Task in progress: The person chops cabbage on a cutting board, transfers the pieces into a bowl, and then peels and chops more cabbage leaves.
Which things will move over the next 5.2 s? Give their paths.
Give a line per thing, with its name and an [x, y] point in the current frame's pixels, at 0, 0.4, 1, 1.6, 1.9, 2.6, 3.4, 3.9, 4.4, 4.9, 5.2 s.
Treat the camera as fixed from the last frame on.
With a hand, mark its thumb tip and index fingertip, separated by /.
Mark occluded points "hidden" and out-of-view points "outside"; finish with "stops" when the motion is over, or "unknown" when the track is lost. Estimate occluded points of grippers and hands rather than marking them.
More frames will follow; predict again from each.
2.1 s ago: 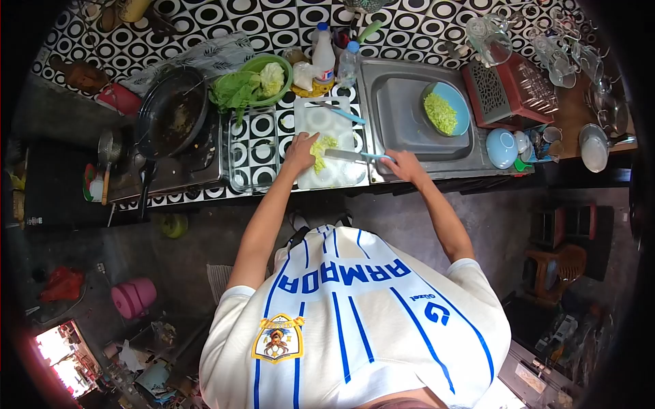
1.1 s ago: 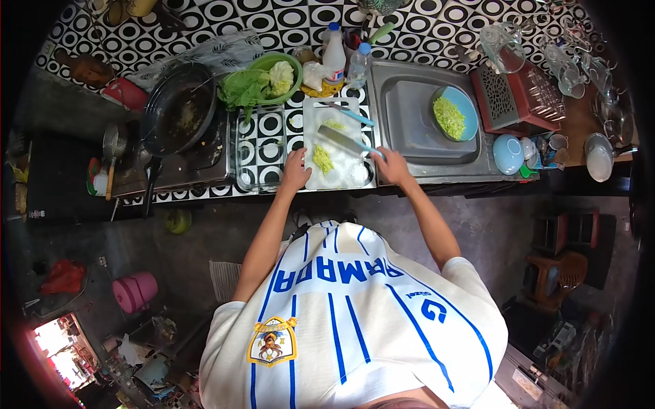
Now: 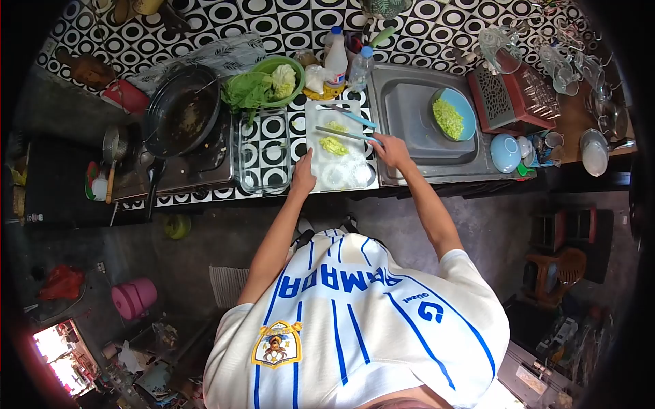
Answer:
large kitchen knife with blue handle: [354, 136] [352, 150] [368, 167] [357, 163] [361, 165] [346, 166] [343, 166] [352, 171] [341, 158] [343, 171] [348, 174]
left hand: [313, 175]/[310, 147] [320, 175]/[309, 149] [328, 167]/[338, 146] [337, 163]/[336, 146] [336, 162]/[338, 157] [336, 159]/[336, 156] [334, 156]/[335, 155] stops
right hand: [371, 142]/[375, 141] [370, 154]/[374, 152] [379, 185]/[381, 187] [365, 181]/[369, 180] [364, 187]/[368, 183] [350, 188]/[354, 182] [348, 181]/[351, 185] [358, 188]/[361, 192] [347, 172]/[349, 176] [348, 188]/[353, 192] [355, 192]/[359, 196]

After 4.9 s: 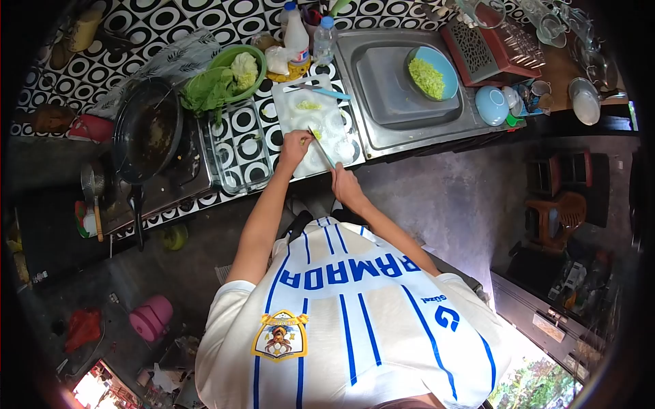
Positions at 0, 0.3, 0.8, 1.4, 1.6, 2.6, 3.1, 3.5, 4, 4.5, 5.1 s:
large kitchen knife with blue handle: [324, 152] [330, 155] [315, 140] [328, 157] [330, 158] [315, 146] [322, 154] [324, 145] [314, 144] [308, 143] [313, 149]
right hand: [333, 169]/[338, 172] [340, 172]/[345, 175] [324, 156]/[330, 159] [339, 174]/[343, 176] [341, 174]/[346, 177] [324, 161]/[330, 164] [332, 167]/[337, 169] [332, 159]/[339, 161] [322, 158]/[328, 163] [314, 157]/[319, 163] [319, 162]/[326, 166]

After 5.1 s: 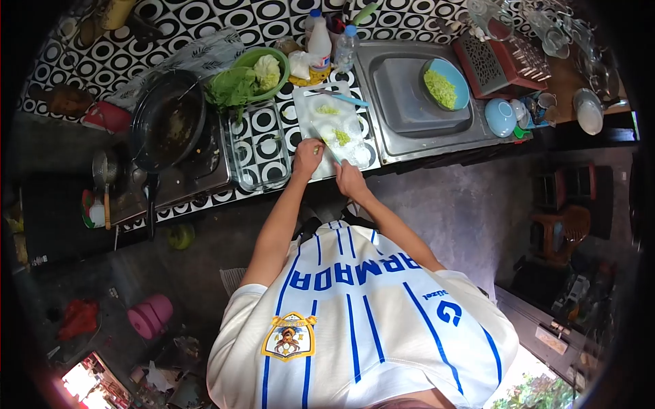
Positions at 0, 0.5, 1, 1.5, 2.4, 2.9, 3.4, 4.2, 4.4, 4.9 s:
large kitchen knife with blue handle: [332, 151] [333, 147] [326, 144] [337, 165] [326, 148] [322, 152] [324, 148] [321, 148] [317, 150] [331, 146]
right hand: [337, 164]/[343, 169] [342, 162]/[347, 169] [332, 156]/[336, 164] [343, 178]/[349, 184] [333, 161]/[339, 171] [327, 162]/[334, 168] [334, 160]/[340, 168] [329, 158]/[333, 168] [326, 161]/[332, 168] [337, 159]/[345, 165]

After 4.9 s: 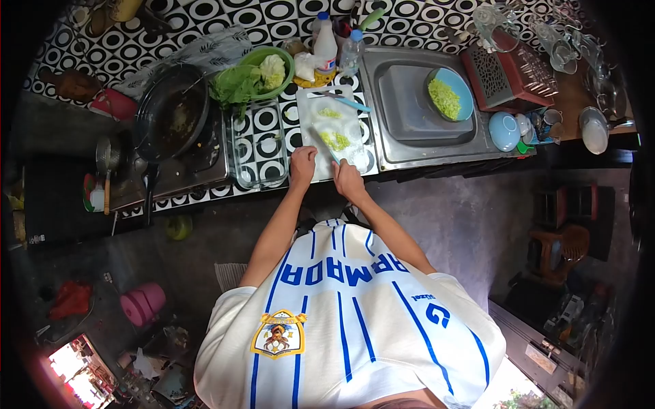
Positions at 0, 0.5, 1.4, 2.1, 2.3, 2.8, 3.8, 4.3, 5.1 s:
large kitchen knife with blue handle: [330, 149] [329, 153] [333, 167] [322, 149] [322, 148] [329, 163] [320, 151] [327, 163] [319, 155]
right hand: [335, 162]/[343, 169] [336, 166]/[341, 174] [338, 179]/[346, 185] [330, 160]/[335, 170] [329, 160]/[335, 169] [336, 179]/[343, 185] [328, 159]/[334, 169] [335, 175]/[343, 183] [324, 167]/[332, 174]

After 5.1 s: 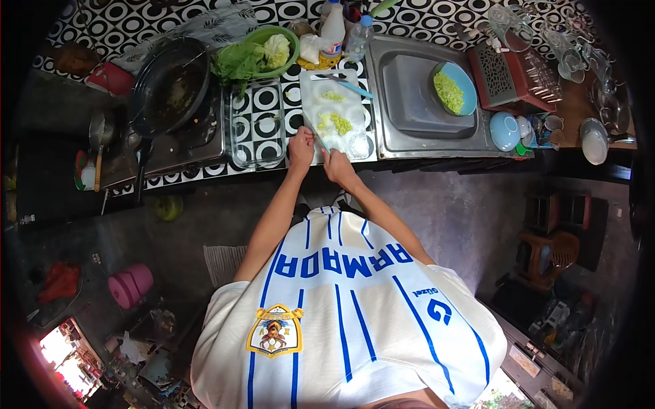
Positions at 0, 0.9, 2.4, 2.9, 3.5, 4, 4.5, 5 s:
large kitchen knife with blue handle: [318, 138] [354, 123] [350, 134] [352, 130] [334, 115] [331, 102] stops
left hand: [311, 138]/[310, 133] [313, 146]/[309, 131] [313, 147]/[306, 129] [315, 148]/[308, 129] [311, 138]/[310, 133] [315, 132]/[314, 128] stops
right hand: [323, 150]/[331, 158] [365, 137]/[368, 144] [366, 140]/[372, 142] [368, 132]/[374, 134] [346, 112]/[344, 110] [341, 97]/[334, 94] [347, 99]/[340, 97] [348, 98]/[339, 97]

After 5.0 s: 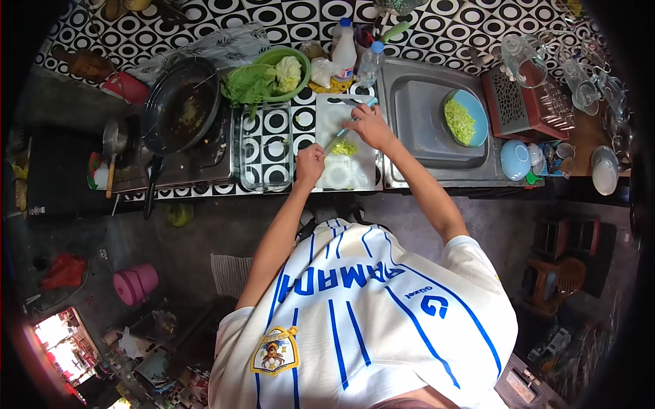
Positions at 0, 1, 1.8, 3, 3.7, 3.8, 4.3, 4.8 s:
large kitchen knife with blue handle: [344, 131] [361, 143] [365, 150] [360, 155] [355, 143] [357, 146] [351, 136] [342, 132]
right hand: [356, 128]/[347, 127] [375, 147]/[363, 140] [374, 156]/[366, 145] [369, 159]/[361, 151] [365, 145]/[356, 141] [366, 148]/[357, 144] [358, 135]/[350, 131] [349, 131]/[341, 131]

